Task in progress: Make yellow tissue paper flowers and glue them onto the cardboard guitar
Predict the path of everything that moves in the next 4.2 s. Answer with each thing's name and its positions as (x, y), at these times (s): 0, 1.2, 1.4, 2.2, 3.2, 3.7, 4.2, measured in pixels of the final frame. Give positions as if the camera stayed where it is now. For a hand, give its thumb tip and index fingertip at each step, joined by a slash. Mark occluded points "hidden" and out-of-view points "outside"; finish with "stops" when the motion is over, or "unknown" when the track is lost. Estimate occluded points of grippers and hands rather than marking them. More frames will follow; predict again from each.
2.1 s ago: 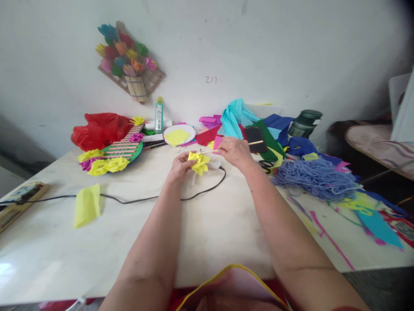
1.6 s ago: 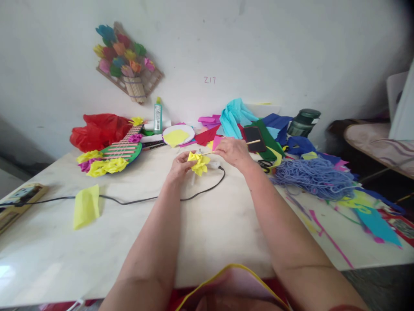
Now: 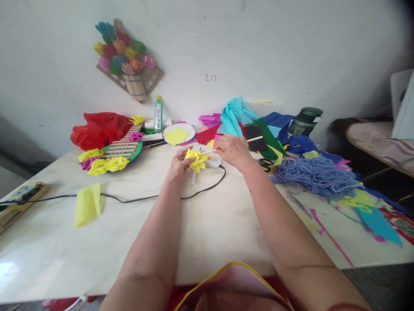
thin wooden stick: (230, 146) (207, 146) (207, 146) (209, 146) (206, 145) (210, 149) (211, 151)
left hand: (196, 159)/(192, 148) (192, 155)/(190, 146) (194, 157)/(192, 146) (199, 160)/(196, 148) (198, 159)/(194, 148) (200, 162)/(196, 149) (190, 151)/(197, 152)
right hand: (215, 149)/(217, 151) (203, 157)/(203, 160) (207, 156)/(207, 159) (206, 152)/(204, 153) (209, 146)/(210, 151) (206, 151)/(203, 148) (206, 153)/(201, 153)

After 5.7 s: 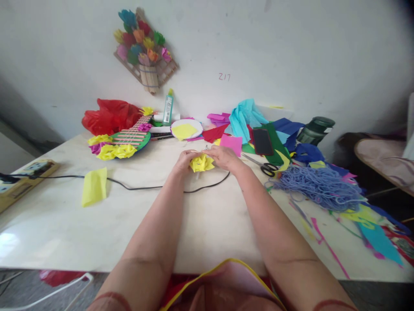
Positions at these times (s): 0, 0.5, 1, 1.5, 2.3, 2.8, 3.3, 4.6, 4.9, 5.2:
yellow tissue paper flower: (202, 162) (203, 163) (203, 163) (203, 163) (203, 164) (204, 164) (206, 165) (207, 161) (210, 159) (210, 158)
left hand: (202, 154)/(199, 156) (204, 156)/(200, 156) (202, 155)/(200, 156) (204, 155)/(201, 156) (204, 157)/(202, 157) (204, 153)/(200, 157) (205, 154)/(201, 158) (205, 153)/(204, 154) (208, 162)/(208, 150) (208, 162)/(208, 151)

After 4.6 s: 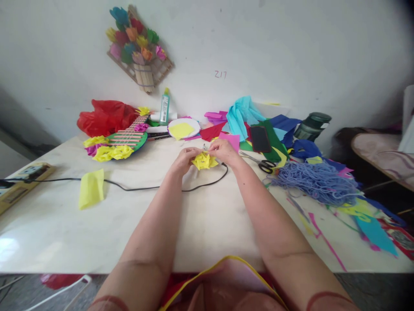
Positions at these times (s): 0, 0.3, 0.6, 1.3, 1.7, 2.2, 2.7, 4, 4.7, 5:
thin wooden stick: hidden (219, 150) (220, 150) (223, 154) stops
left hand: (202, 152)/(202, 153) (205, 160)/(206, 148) (205, 161)/(205, 150) (206, 163)/(206, 142) (206, 164)/(208, 146) (207, 164)/(208, 148) (206, 163)/(204, 151) (205, 163)/(205, 150) (207, 165)/(207, 148) (207, 166)/(208, 152)

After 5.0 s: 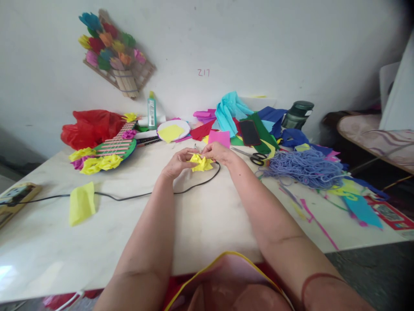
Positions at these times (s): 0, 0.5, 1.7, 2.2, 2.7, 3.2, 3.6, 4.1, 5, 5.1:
thin wooden stick: (213, 154) (213, 155) (214, 153) (215, 152) (214, 152) (215, 150) (213, 149) (212, 146) stops
left hand: (198, 166)/(199, 152) (198, 166)/(197, 156) (199, 164)/(198, 152) (199, 164)/(200, 154) (199, 164)/(199, 154) (198, 162)/(198, 150) (196, 160)/(197, 150) (197, 159)/(196, 149) stops
right hand: (199, 158)/(203, 156) (199, 158)/(202, 156) (203, 156)/(202, 155) (204, 156)/(204, 156) (203, 156)/(201, 155) (203, 152)/(200, 156) (203, 150)/(200, 156) stops

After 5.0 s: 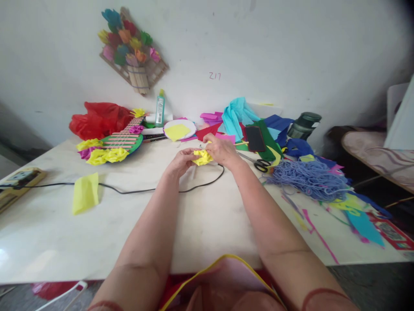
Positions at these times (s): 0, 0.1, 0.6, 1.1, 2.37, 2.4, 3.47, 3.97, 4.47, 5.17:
yellow tissue paper flower: (202, 157) (203, 156) (203, 155) (202, 153) (202, 154) (202, 154) (194, 147) (190, 146) stops
thin wooden stick: (219, 147) (219, 147) (221, 147) (227, 145) (234, 144) (234, 144) (222, 161) (244, 169) (244, 169) hidden
white hot glue gun: hidden hidden hidden (211, 160) (211, 160) (211, 160) (211, 160) (203, 158) (218, 140) (212, 145)
left hand: (201, 157)/(201, 150) (201, 157)/(200, 149) (201, 157)/(201, 146) (199, 155)/(198, 146) (200, 155)/(199, 146) (200, 155)/(199, 146) (193, 149)/(189, 142) stops
right hand: (207, 148)/(205, 152) (208, 148)/(205, 152) (208, 147)/(205, 148) (209, 146)/(210, 148) (213, 147)/(213, 147) (213, 147)/(214, 147) (210, 156)/(211, 152) (207, 162)/(207, 156) (212, 148)/(212, 149) (209, 155)/(212, 154)

